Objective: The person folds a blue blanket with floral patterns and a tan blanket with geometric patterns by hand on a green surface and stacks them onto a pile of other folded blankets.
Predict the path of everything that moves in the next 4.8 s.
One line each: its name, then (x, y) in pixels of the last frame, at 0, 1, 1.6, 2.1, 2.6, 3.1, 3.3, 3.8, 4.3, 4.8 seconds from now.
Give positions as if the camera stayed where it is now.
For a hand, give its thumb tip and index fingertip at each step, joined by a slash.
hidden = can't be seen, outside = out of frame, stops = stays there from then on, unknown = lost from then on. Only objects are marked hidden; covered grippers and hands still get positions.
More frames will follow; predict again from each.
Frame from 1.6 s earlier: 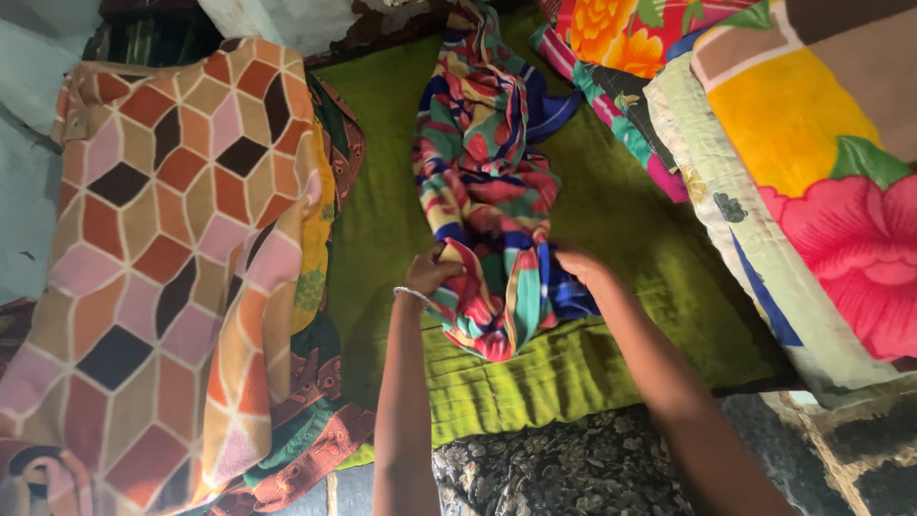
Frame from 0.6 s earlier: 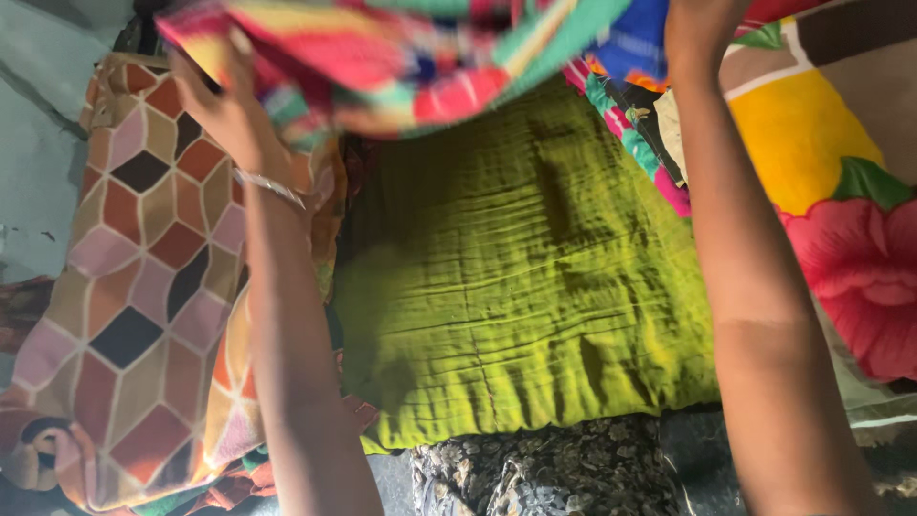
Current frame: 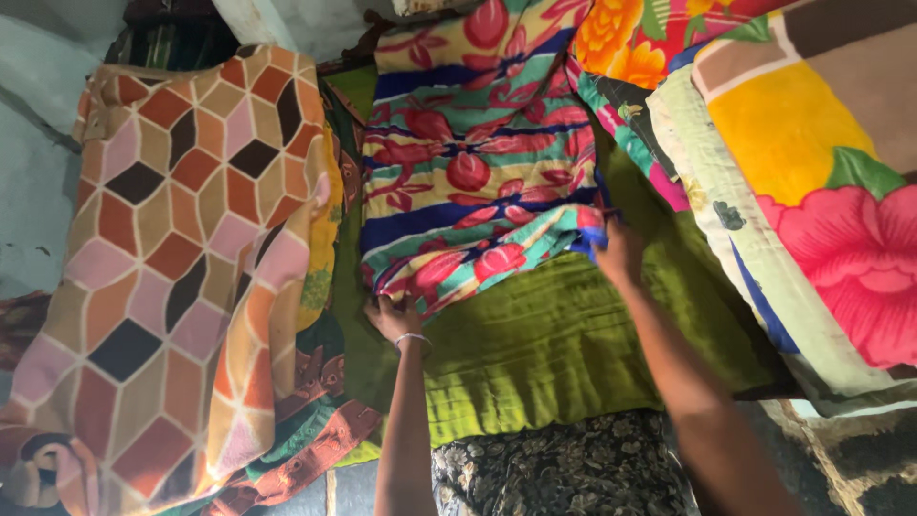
blue floral blanket: (480, 155) (491, 179) (515, 208) (510, 223) (506, 190) (507, 175) stops
left hand: (408, 290)/(385, 291) (382, 306)/(382, 305) (347, 310)/(358, 298) (348, 345)/(346, 330) (347, 278)/(352, 266) (478, 266)/(467, 246) (477, 273)/(465, 250) (477, 276)/(465, 254) (476, 275)/(464, 255) (401, 289)/(380, 285)
right hand: (594, 239)/(604, 219) (627, 272)/(630, 264) (719, 261)/(735, 254) (733, 299)/(741, 285) (641, 211)/(666, 184) (509, 262)/(514, 237) (509, 265)/(516, 237) (564, 242)/(581, 223) (543, 263)/(554, 240) (545, 261)/(554, 240)

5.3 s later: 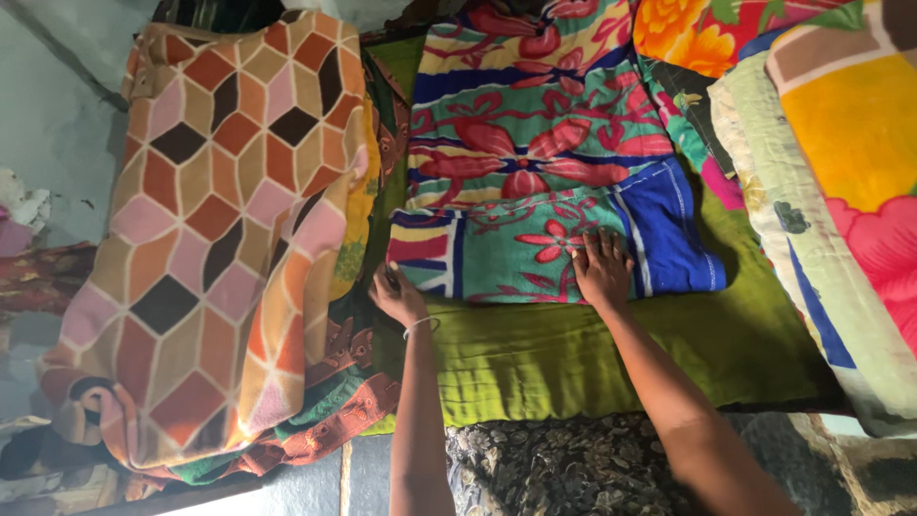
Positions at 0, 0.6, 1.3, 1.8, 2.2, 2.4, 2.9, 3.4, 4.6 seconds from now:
left hand: (395, 265)/(387, 264) (398, 265)/(383, 249) (510, 263)/(495, 237) (508, 265)/(496, 238) (509, 264)/(495, 238) (508, 264)/(495, 238) (508, 261)/(494, 236) (506, 251)/(492, 222) (494, 269)/(479, 245)
right hand: (577, 254)/(588, 234) (577, 256)/(588, 235) (576, 257)/(590, 235) (516, 252)/(526, 224) (557, 223)/(570, 198) (597, 223)/(613, 206) (603, 239)/(620, 221) (601, 245)/(615, 229) (602, 249)/(616, 230)

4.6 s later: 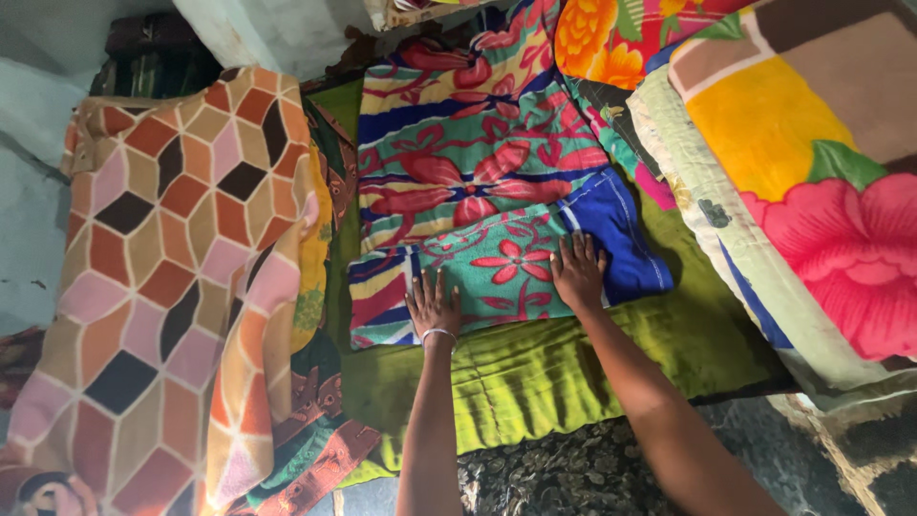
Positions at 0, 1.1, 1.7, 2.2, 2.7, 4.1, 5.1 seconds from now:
blue floral blanket: (490, 186) (486, 190) (478, 193) (492, 255) (486, 216) (487, 198) (486, 196)
left hand: (455, 291)/(438, 270) (384, 317)/(344, 346) (337, 311)/(337, 302) (272, 400)/(262, 382) (323, 327)/(312, 326) (471, 281)/(457, 259) (469, 283)/(456, 260)
right hand: (553, 256)/(564, 236) (606, 274)/(653, 286) (603, 262)/(625, 260) (697, 287)/(717, 268) (637, 246)/(668, 242) (536, 241)/(550, 218) (585, 238)/(600, 218)

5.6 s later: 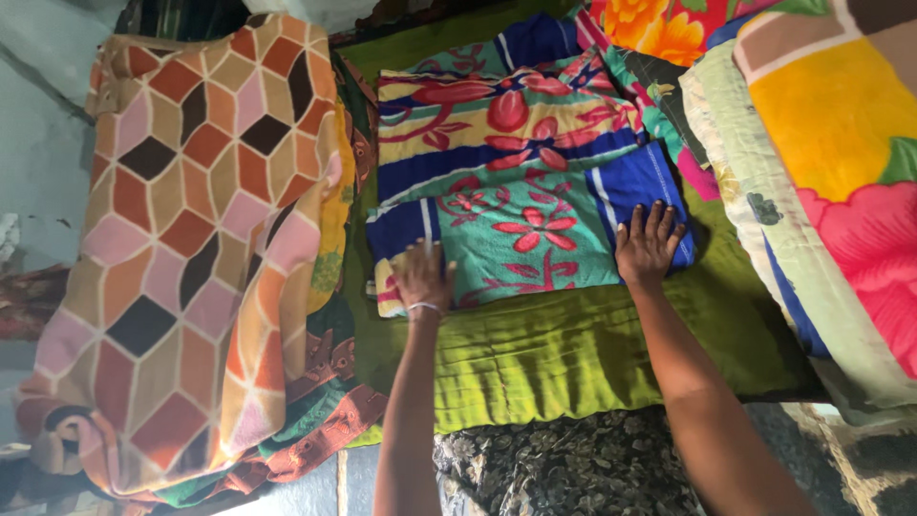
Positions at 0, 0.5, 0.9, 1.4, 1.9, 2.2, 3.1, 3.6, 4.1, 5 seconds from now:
left hand: (451, 266)/(433, 242) (399, 271)/(372, 254) (410, 240)/(391, 222) (397, 246)/(385, 233) (419, 261)/(410, 242) (491, 273)/(481, 250) (460, 276)/(425, 265) (429, 285)/(380, 303) (424, 287)/(394, 308) (392, 281)/(404, 274)
right hand: (622, 224)/(640, 205) (622, 224)/(641, 204) (621, 225)/(640, 206) (624, 226)/(642, 209) (623, 225)/(642, 206) (625, 224)/(644, 205) (623, 257)/(632, 237) (655, 248)/(712, 255) (648, 250)/(711, 257) (615, 241)/(622, 239)

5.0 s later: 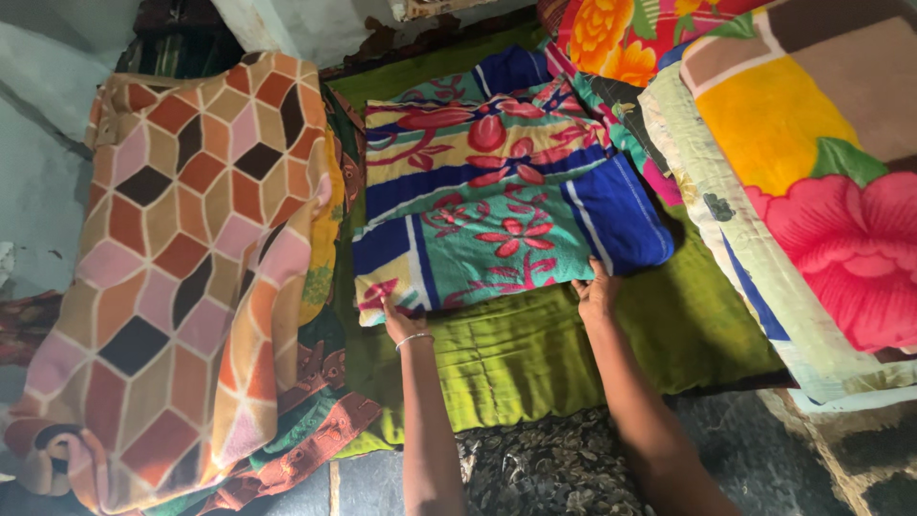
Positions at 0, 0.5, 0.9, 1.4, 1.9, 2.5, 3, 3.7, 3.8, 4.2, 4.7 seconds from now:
blue floral blanket: (502, 192) (513, 237) (509, 234) (504, 216) (508, 216) (508, 217) (507, 219) (511, 264) (512, 264) (514, 260) (483, 233)
left hand: (382, 295)/(394, 288) (350, 332)/(360, 320) (353, 322)/(367, 305) (413, 240)/(402, 232) (470, 266)/(453, 247) (499, 298)/(481, 256) (483, 291)/(493, 252) (509, 334)/(505, 305) (492, 297)/(488, 277) (430, 271)/(421, 257) (377, 223)/(354, 206)
right hand: (592, 254)/(599, 252) (670, 259)/(697, 247) (638, 245)/(667, 240) (562, 210)/(578, 195) (520, 247)/(526, 226) (519, 259)/(527, 226) (530, 286)/(524, 244) (540, 334)/(543, 310) (538, 294)/(546, 280) (589, 237)/(584, 209) (537, 159)/(553, 127)

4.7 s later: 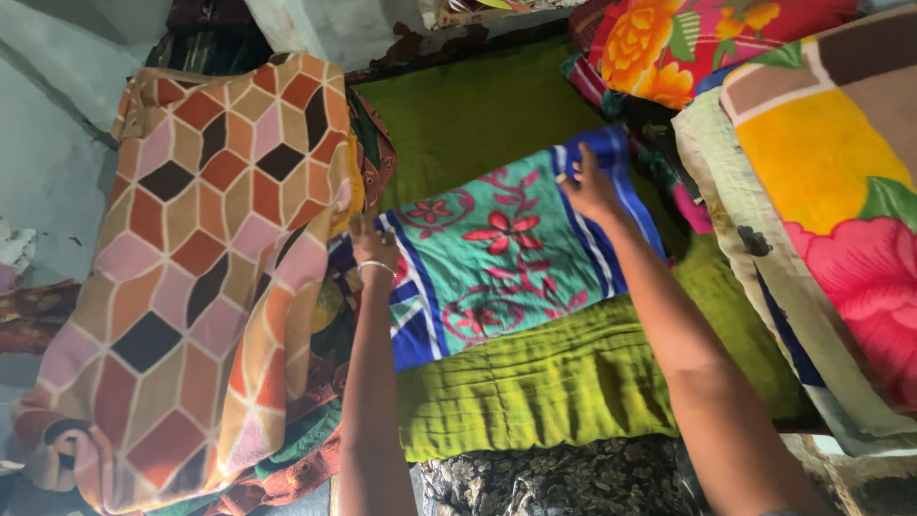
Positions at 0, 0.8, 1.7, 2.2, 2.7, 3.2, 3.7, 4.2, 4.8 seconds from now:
blue floral blanket: (502, 251) (500, 255) (487, 261) (557, 293) stops
left hand: (394, 234)/(373, 215) (490, 284)/(476, 258) (487, 283)/(475, 258) (497, 289)/(485, 263) (498, 291)/(486, 266) (439, 267)/(400, 262) (423, 272)/(402, 274) (446, 268)/(420, 255) (505, 274)/(490, 253)
right hand: (561, 179)/(580, 147) (522, 259)/(534, 231) (613, 241)/(619, 229) (677, 306)/(732, 275) (549, 286)/(562, 260) (551, 287)/(562, 261) (552, 285)/(565, 261) (553, 284)/(565, 260) (560, 274)/(570, 258)

